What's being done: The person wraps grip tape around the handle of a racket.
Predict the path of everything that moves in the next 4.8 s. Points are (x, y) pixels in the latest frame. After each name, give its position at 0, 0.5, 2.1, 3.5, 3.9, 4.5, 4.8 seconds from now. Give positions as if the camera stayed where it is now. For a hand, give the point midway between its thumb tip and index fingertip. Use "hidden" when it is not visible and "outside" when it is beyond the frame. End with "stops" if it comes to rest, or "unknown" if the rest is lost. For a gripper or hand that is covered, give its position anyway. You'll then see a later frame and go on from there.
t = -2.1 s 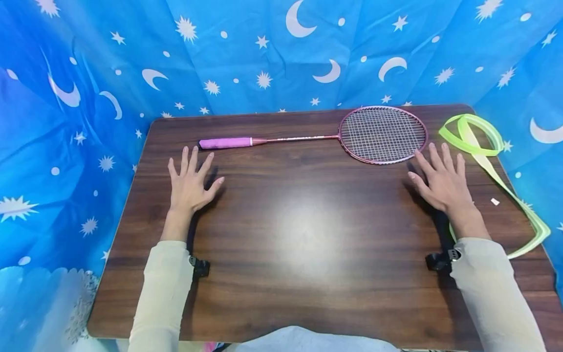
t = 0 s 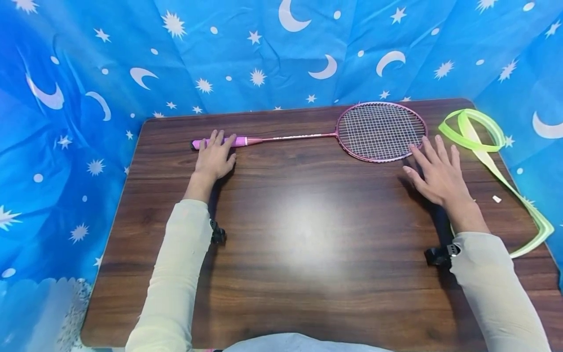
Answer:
pink badminton racket: (304, 136) (304, 140) (327, 124) (362, 86) (361, 85) (351, 86) (335, 81)
left hand: (239, 144) (239, 145) (252, 157) (305, 178) (308, 179) (302, 182) (293, 178)
right hand: (411, 155) (412, 154) (418, 112) unknown

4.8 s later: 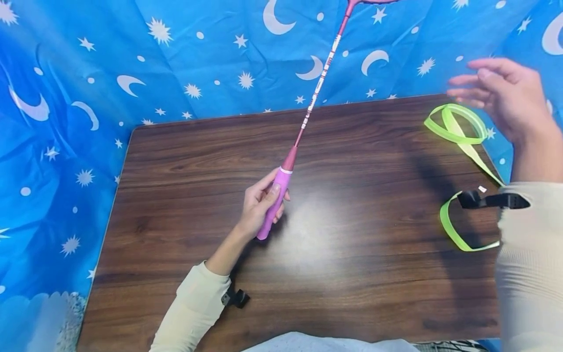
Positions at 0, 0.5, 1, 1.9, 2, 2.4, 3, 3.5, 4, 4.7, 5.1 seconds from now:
pink badminton racket: (321, 80) (306, 82) (295, 75) (295, 61) (294, 61) (294, 56) (298, 50) (295, 48) (303, 47) (313, 51) (320, 52)
neon green grip tape: (472, 154) (472, 154) (467, 152) (463, 151) (463, 151) (444, 150) (429, 146) (423, 146) (421, 145) (413, 145) (414, 146)
left hand: (285, 177) (278, 174) (276, 170) (285, 158) (286, 157) (287, 154) (291, 149) (291, 148) (291, 151) (292, 153) (299, 157)
right hand: (473, 69) (465, 165) (463, 206) (426, 179) (414, 174) (367, 162) (336, 155) (321, 162) (309, 158) (304, 153) (298, 150)

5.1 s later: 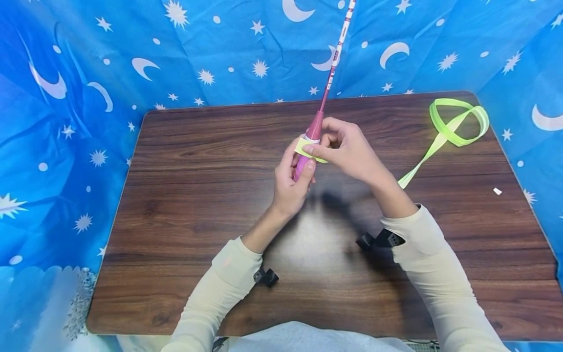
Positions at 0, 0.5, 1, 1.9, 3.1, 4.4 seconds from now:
pink badminton racket: (341, 41) (348, 42) (344, 44) (341, 40) (336, 40) (362, 46)
left hand: (313, 149) (314, 149) (313, 149) (313, 146) (318, 152) (321, 163)

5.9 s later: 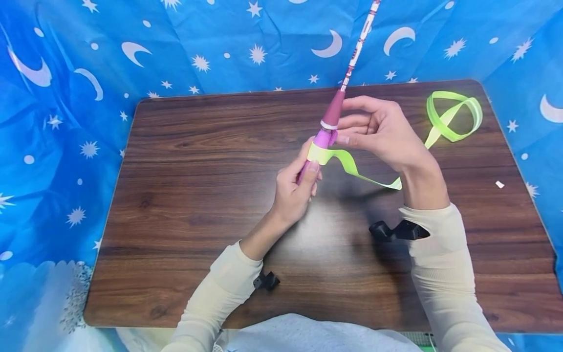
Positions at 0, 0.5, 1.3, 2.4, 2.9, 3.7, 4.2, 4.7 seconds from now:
pink badminton racket: (365, 31) (376, 31) (393, 44) (379, 47) (378, 51) (382, 55) (379, 55) (357, 54)
left hand: (320, 153) (323, 155) (322, 132) (333, 144) (334, 150) (333, 151) (330, 153) (321, 146)
right hand: (339, 125) (335, 124) (339, 123) (334, 119) (340, 120) (342, 128) (336, 126) (337, 170)

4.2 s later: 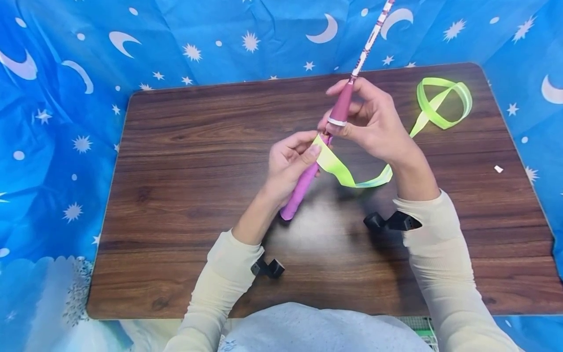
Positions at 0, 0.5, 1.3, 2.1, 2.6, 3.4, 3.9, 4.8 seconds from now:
pink badminton racket: (373, 38) (351, 38) (356, 36) (356, 40) (346, 38) (355, 40) (338, 39) (333, 39)
left hand: (324, 142) (315, 136) (319, 137) (316, 135) (314, 134) (319, 138) (317, 138) (310, 135)
right hand: (330, 114) (331, 160) (335, 148) (332, 147) (324, 143) (333, 141) (316, 132) (326, 138)

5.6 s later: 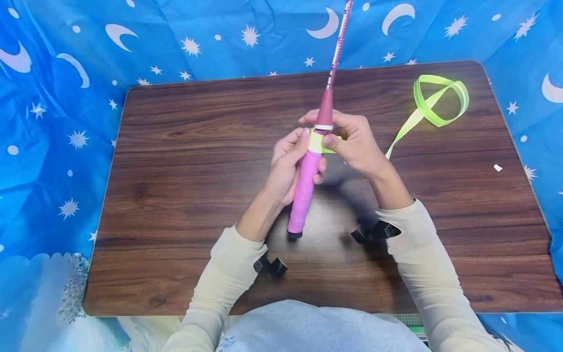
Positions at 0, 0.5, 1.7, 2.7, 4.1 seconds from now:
pink badminton racket: (342, 34) (347, 28) (350, 24) (357, 23) (336, 25)
left hand: (315, 137) (320, 129) (328, 133) (327, 136) (320, 134)
right hand: (319, 130) (323, 122) (339, 132) (341, 138) (336, 143)

